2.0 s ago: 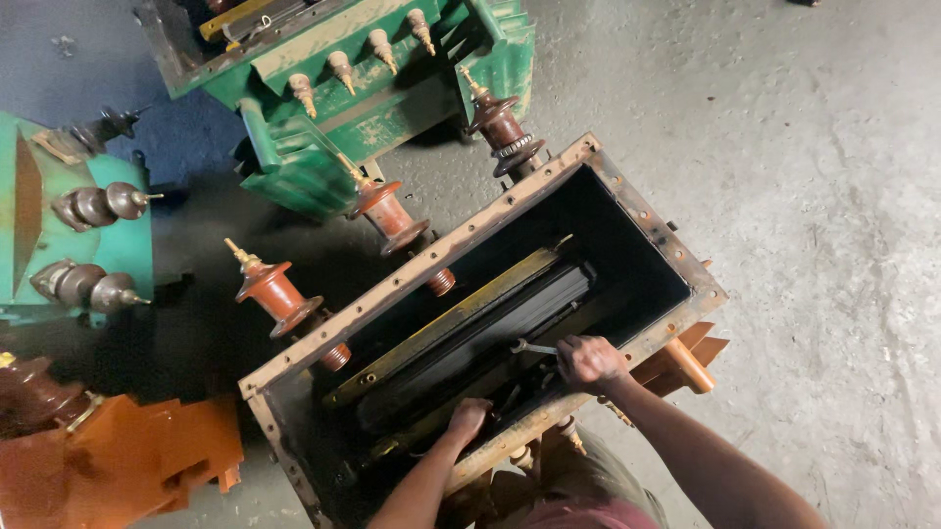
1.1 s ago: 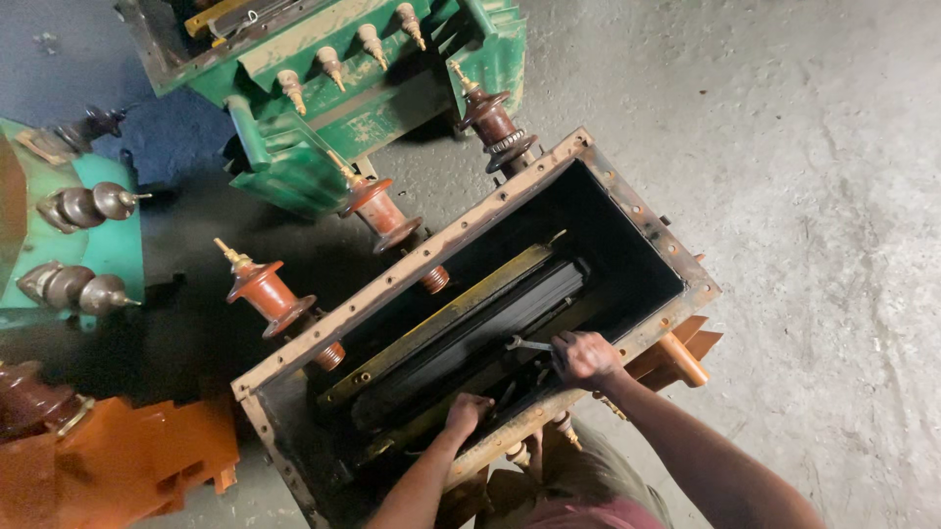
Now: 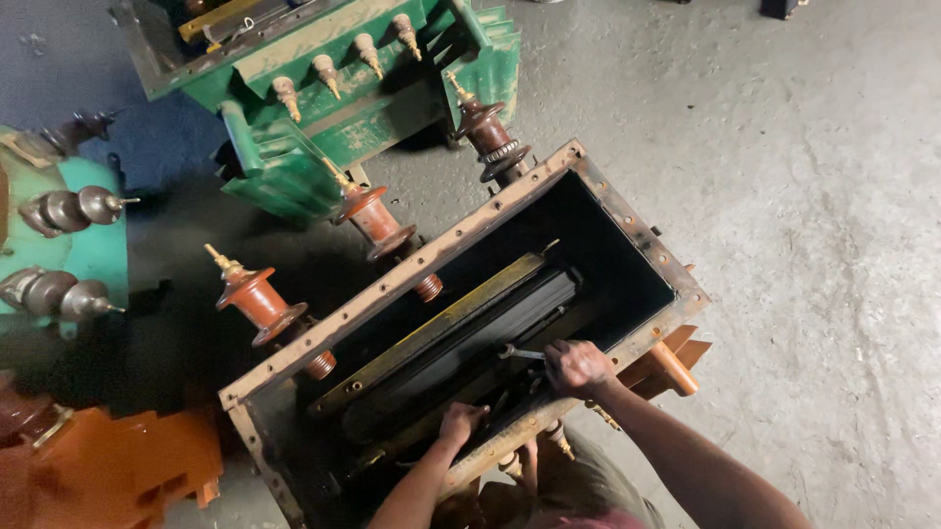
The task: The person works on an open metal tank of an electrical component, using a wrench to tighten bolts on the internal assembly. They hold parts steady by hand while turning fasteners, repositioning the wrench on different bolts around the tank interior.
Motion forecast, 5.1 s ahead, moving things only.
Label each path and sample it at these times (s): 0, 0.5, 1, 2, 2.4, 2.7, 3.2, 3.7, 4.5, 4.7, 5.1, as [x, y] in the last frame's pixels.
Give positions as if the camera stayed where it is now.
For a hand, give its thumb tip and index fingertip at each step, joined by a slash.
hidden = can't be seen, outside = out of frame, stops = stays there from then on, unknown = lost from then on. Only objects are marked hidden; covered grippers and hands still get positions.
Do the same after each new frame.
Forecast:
left hand: [492, 397]/[491, 403] [495, 399]/[492, 399] [494, 397]/[485, 405] [500, 416]/[487, 412] [496, 412]/[484, 410] [493, 411]/[483, 412] [495, 409]/[489, 414] [402, 375]/[392, 362] [419, 399]/[417, 384] [494, 412]/[496, 398] [521, 395]/[518, 381]
right hand: [549, 366]/[551, 354] [549, 365]/[555, 357] [550, 365]/[552, 354] [551, 367]/[554, 354] [550, 370]/[554, 356] [553, 370]/[554, 354] [557, 365]/[563, 356] [559, 363]/[563, 358] [565, 363]/[572, 360] [566, 368]/[562, 358] [565, 375]/[554, 363]

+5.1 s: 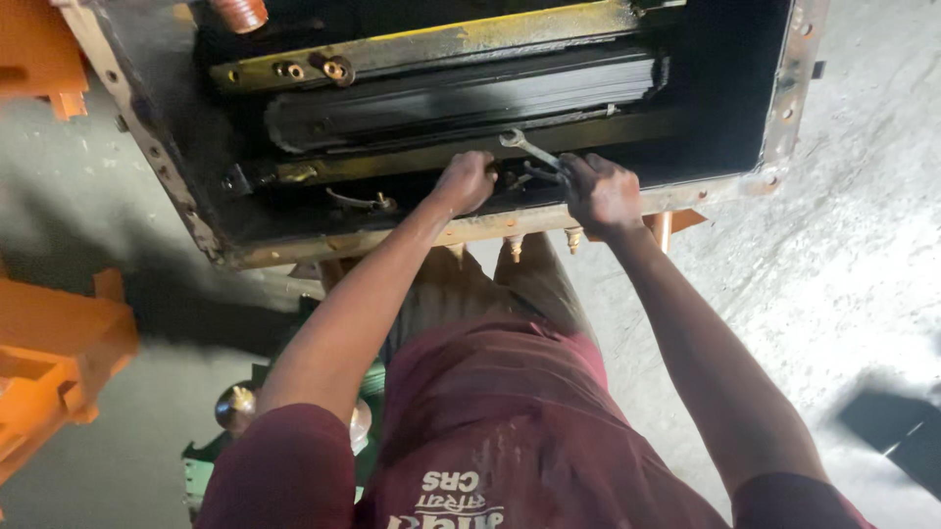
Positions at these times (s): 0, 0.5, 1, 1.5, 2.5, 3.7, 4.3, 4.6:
silver open-ended wrench: [543, 156] [530, 193] [538, 196] [520, 200] hidden hidden hidden hidden
left hand: [498, 172]/[501, 155] [476, 177]/[481, 170] [498, 196]/[502, 191] [504, 197]/[507, 198] [525, 196]/[521, 190] [528, 163]/[529, 152] stops
right hand: [567, 179]/[565, 160] [547, 205]/[549, 206] [555, 215]/[560, 214] [508, 230]/[515, 225] [491, 234]/[497, 236] [514, 164]/[521, 160] [526, 164]/[532, 160] [526, 171]/[533, 166]

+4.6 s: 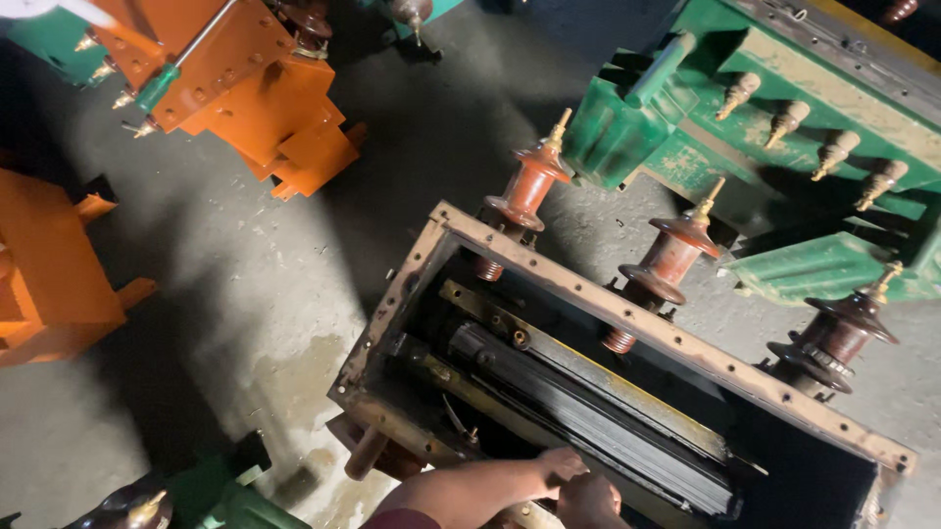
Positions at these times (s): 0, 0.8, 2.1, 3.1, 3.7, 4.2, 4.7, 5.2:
left hand: [577, 500]/[577, 490] [560, 497]/[560, 489] [562, 528]/[558, 524] [552, 509]/[550, 504] [551, 504]/[550, 497] [540, 490]/[549, 488] [537, 485]/[543, 481] [524, 467]/[539, 471]
right hand: [571, 501]/[577, 501] [567, 516]/[569, 517] outside outside outside outside outside outside/[507, 516]

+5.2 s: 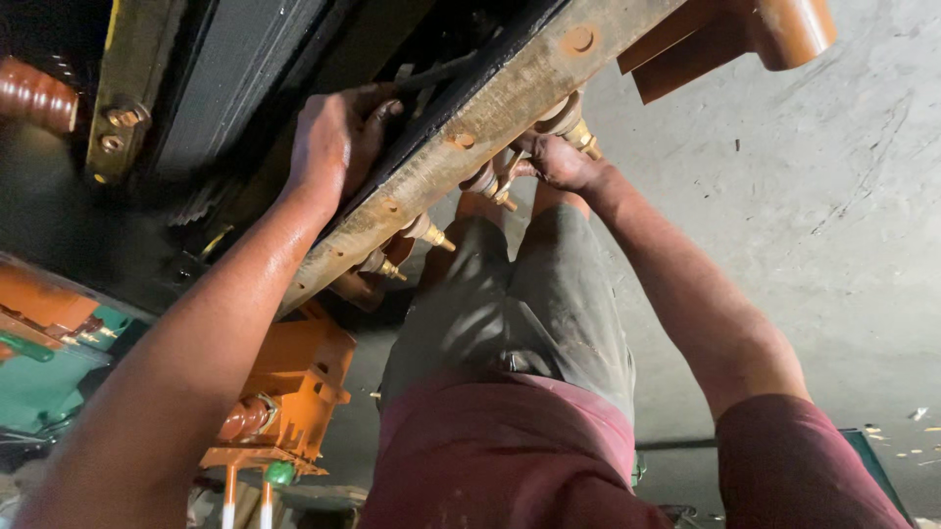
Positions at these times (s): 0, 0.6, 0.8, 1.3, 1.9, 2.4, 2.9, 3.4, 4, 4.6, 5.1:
silver open-ended wrench: [529, 157] [515, 169] [520, 173] [511, 164] [493, 188] [512, 178] [535, 151] [503, 184] [525, 164] [547, 143] [553, 154]
left hand: [386, 107]/[402, 79] [384, 111]/[386, 91] stops
right hand: [497, 176]/[483, 132] [474, 152]/[485, 148] [505, 157]/[520, 152] [502, 143]/[499, 122] [449, 186]/[441, 162] [484, 155]/[491, 154] [526, 131]/[523, 112] [474, 151]/[477, 124] [443, 176]/[439, 178] [522, 130]/[531, 119] [533, 139]/[532, 135]

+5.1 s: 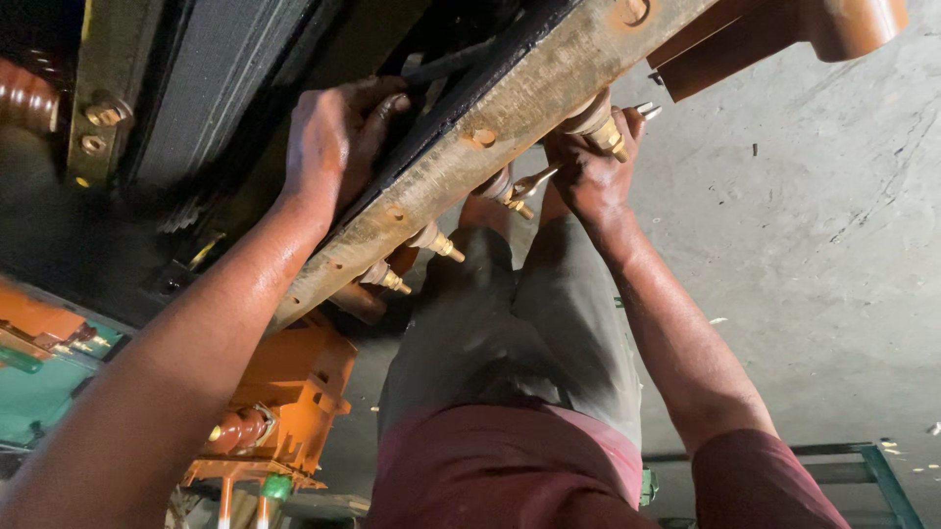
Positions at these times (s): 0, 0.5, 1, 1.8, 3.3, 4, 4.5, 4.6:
silver open-ended wrench: [573, 156] [526, 179] [541, 179] [528, 179] [578, 152] [532, 189] hidden hidden
left hand: [386, 112]/[397, 88] [393, 102]/[402, 86] [400, 101]/[405, 86] [401, 99]/[407, 82] [401, 111]/[403, 95] [403, 105]/[411, 85] [404, 98]/[407, 87] [406, 95]/[408, 78]
right hand: [553, 140]/[552, 136] [506, 153]/[510, 143] [515, 140]/[531, 164] [509, 148]/[504, 117] [556, 158]/[551, 148] [521, 137]/[530, 101] [468, 178]/[461, 174] [460, 191]/[454, 191]

